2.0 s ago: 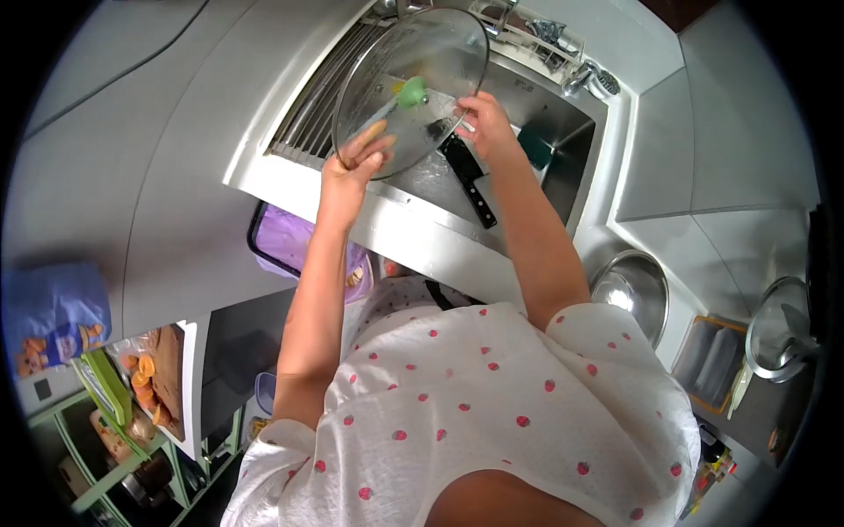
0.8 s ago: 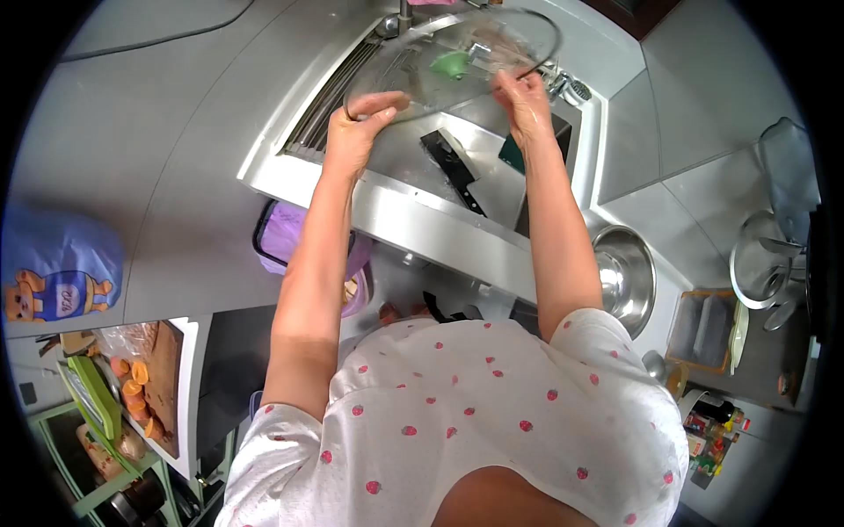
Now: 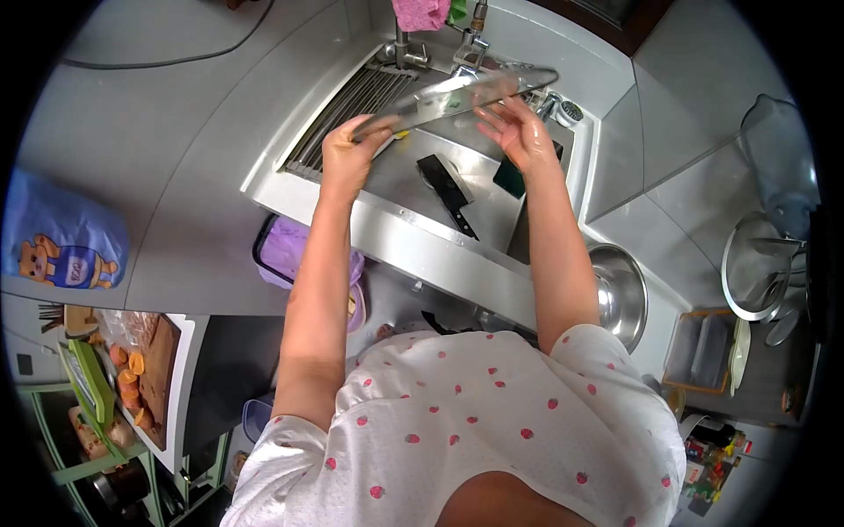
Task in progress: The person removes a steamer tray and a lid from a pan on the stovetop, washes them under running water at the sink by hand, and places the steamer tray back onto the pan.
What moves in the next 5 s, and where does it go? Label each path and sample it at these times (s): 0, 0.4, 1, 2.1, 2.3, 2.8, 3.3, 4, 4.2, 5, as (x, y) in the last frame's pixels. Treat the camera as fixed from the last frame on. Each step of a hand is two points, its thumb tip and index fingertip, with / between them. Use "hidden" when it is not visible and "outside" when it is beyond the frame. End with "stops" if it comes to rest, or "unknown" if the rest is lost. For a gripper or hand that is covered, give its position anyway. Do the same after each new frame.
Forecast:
glass lid with green knob: (456, 101) (471, 121) (447, 133) (408, 127) (397, 125) (313, 183) (200, 413) outside outside outside
left hand: (386, 135)/(393, 123) (400, 124)/(403, 113) (368, 134)/(378, 119) (349, 143)/(340, 120) (340, 141)/(328, 122) (271, 233)/(258, 205) (200, 465)/(187, 436) outside outside outside
right hand: (505, 101)/(503, 94) (538, 107)/(546, 88) (502, 138)/(512, 123) (518, 110)/(506, 104) (484, 113)/(479, 109) (398, 139)/(392, 143) (219, 341)/(225, 347) (174, 483)/(171, 478) (168, 526)/(162, 526) outside

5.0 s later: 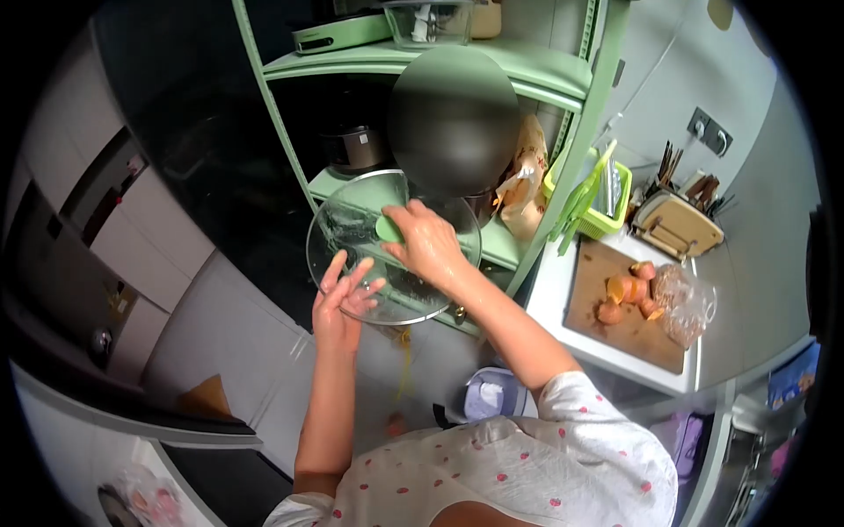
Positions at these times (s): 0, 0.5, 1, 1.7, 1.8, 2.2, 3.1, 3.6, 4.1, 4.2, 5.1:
glass lid with green knob: (393, 246) (389, 159) (438, 114) (442, 117) (442, 118) (444, 119) (447, 113) hidden hidden hidden hidden
left hand: (347, 281)/(346, 256) (348, 174)/(357, 162) (396, 126)/(408, 122) (397, 140)/(408, 136) (396, 140)/(407, 136) (403, 144)/(414, 141) (464, 262)/(468, 271) outside outside unknown
right hand: (392, 249)/(393, 213) (399, 154)/(396, 130) (442, 108)/(442, 90) (448, 107)/(447, 92) (448, 109)/(448, 94) (446, 110)/(451, 97) (459, 271)/(462, 267) outside outside outside unknown

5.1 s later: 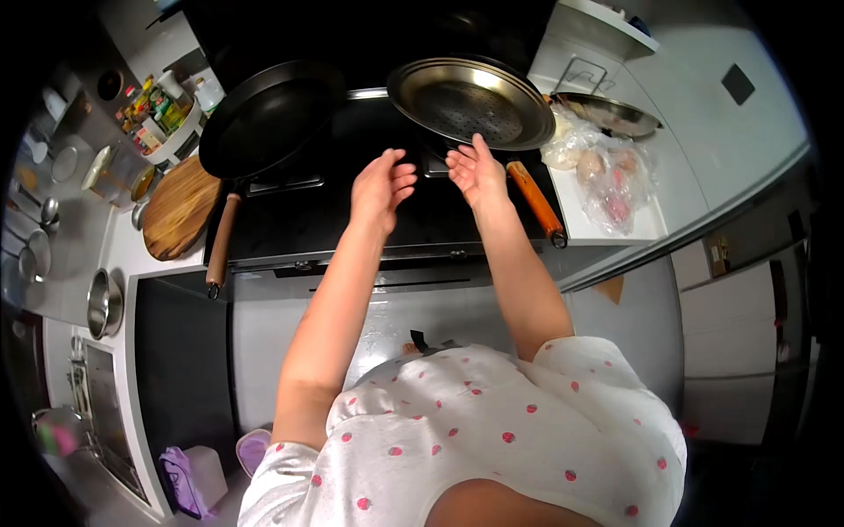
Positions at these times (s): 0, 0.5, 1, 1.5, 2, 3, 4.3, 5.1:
perforated metal steamer tray: (470, 104) (471, 104) (476, 104) (426, 87) (289, 114) (103, 276) (95, 444) (101, 423)
left hand: (390, 153)/(403, 156) (434, 124)/(437, 131) (437, 130)/(438, 131) (389, 147)/(380, 140) (299, 197)/(272, 180) (126, 348)/(122, 330) (109, 453)/(109, 452) (110, 439)/(112, 441)
right hand: (476, 135)/(459, 149) (475, 139)/(466, 146) (479, 141)/(472, 148) (438, 152)/(431, 158) (345, 174)/(341, 181) (138, 311)/(140, 317) (93, 413)/(99, 411) (92, 420)/(87, 419)

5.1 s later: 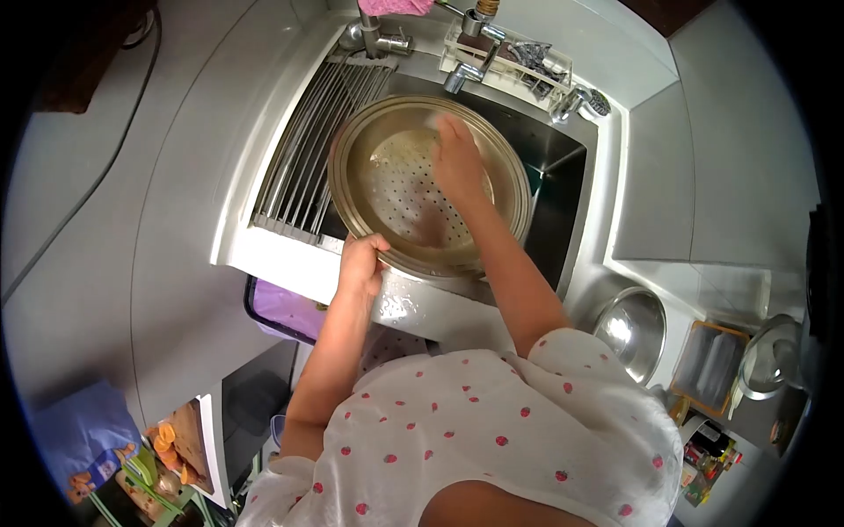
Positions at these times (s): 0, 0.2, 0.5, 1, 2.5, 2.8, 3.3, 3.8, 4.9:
perforated metal steamer tray: (429, 187) (430, 171) (422, 165) (413, 163) (417, 172) (435, 170) (453, 174) (467, 175) (421, 164)
left hand: (384, 243)/(381, 225) (386, 224)/(382, 205) (379, 214)/(376, 197) (364, 215)/(364, 196) (370, 237)/(364, 215) (380, 232)/(376, 211) (373, 196)/(379, 192) (372, 175)/(379, 173) (364, 207)/(362, 182)
right hand: (440, 144)/(443, 119) (415, 104)/(418, 78) (390, 53)/(393, 28) (405, 49)/(408, 25) (435, 141)/(443, 119) (367, 148)/(371, 123) (540, 137)/(554, 126) (566, 155)/(564, 152) (454, 116)/(448, 115)

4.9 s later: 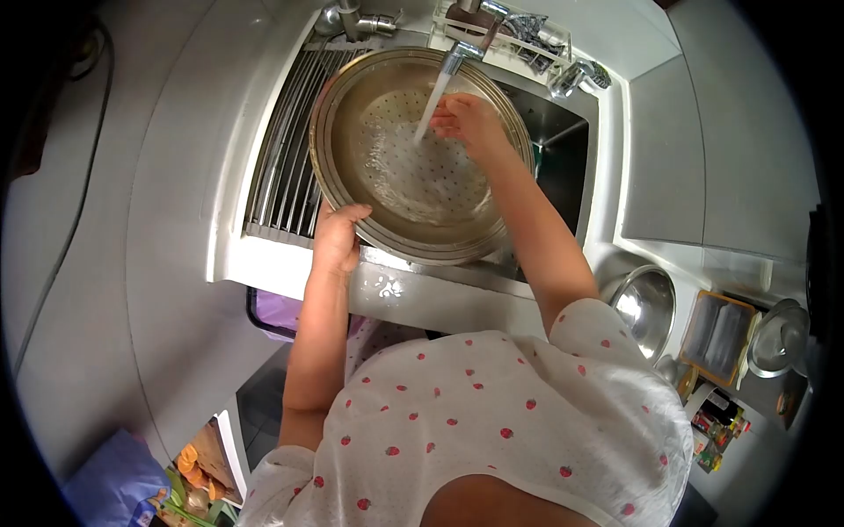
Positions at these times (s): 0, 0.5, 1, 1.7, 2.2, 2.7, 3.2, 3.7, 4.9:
perforated metal steamer tray: (422, 155) (412, 146) (406, 156) (452, 208) (561, 274) (591, 253) (613, 248) (607, 255) (572, 244)
left hand: (365, 208)/(359, 180) (359, 199)/(351, 172) (357, 209)/(350, 185) (392, 187)/(391, 179) (419, 225)/(418, 212) (496, 246)/(487, 239) (503, 246)/(499, 237) (494, 252)/(493, 243) (442, 233)/(437, 215)
right hand: (452, 99)/(445, 98) (393, 55)/(406, 43) (321, 86)/(321, 58) (483, 248)/(487, 238) (612, 330)/(612, 309) (634, 323)/(637, 307) (638, 330)/(640, 318) (640, 336)/(643, 320) (630, 313)/(626, 285)

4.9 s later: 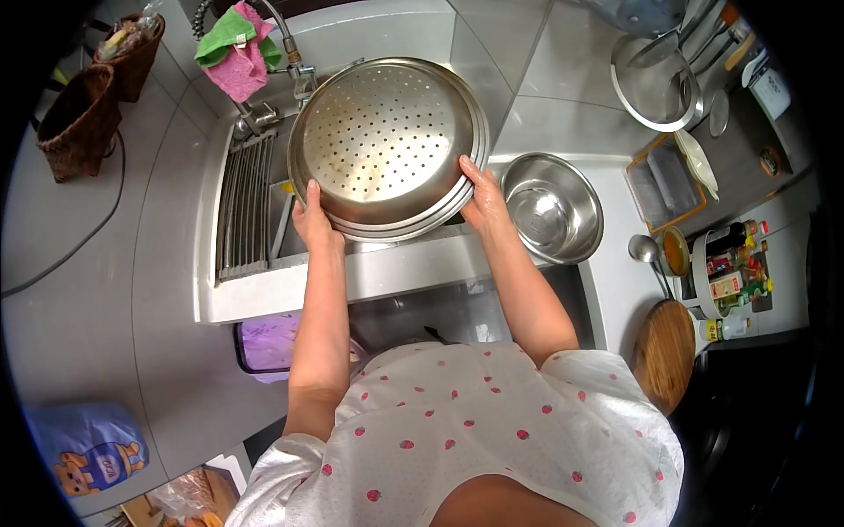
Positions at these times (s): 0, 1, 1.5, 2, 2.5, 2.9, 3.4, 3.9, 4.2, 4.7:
perforated metal steamer tray: (388, 145) (364, 137) (374, 137) (391, 159) (368, 191) (321, 180) (281, 232) (353, 226) (508, 276) (690, 432)
left hand: (312, 184)/(312, 183) (281, 179)/(280, 185) (278, 191)/(295, 191) (293, 196)/(307, 194) (289, 210)/(273, 222) (303, 211)/(324, 204) unknown
right hand: (465, 157)/(464, 153) (442, 157)/(468, 152) (463, 144)/(474, 138) (481, 146)/(485, 138) (466, 181)/(463, 163) (328, 266)/(322, 224) (309, 335)/(284, 322) (353, 341)/(338, 320) (451, 374)/(449, 349) (625, 471)/(640, 461)

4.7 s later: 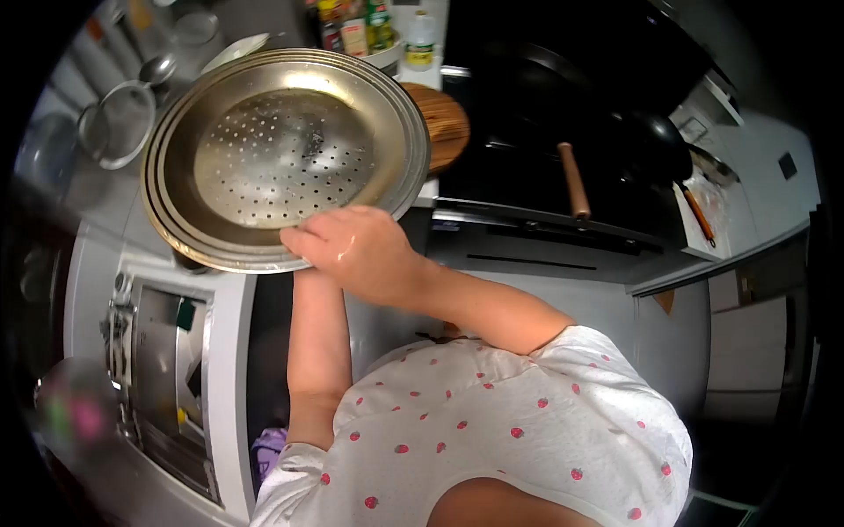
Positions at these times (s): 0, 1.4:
perforated metal steamer tray: (285, 159) (577, 40)
right hand: (322, 254)/(299, 237) (635, 73)/(631, 68)

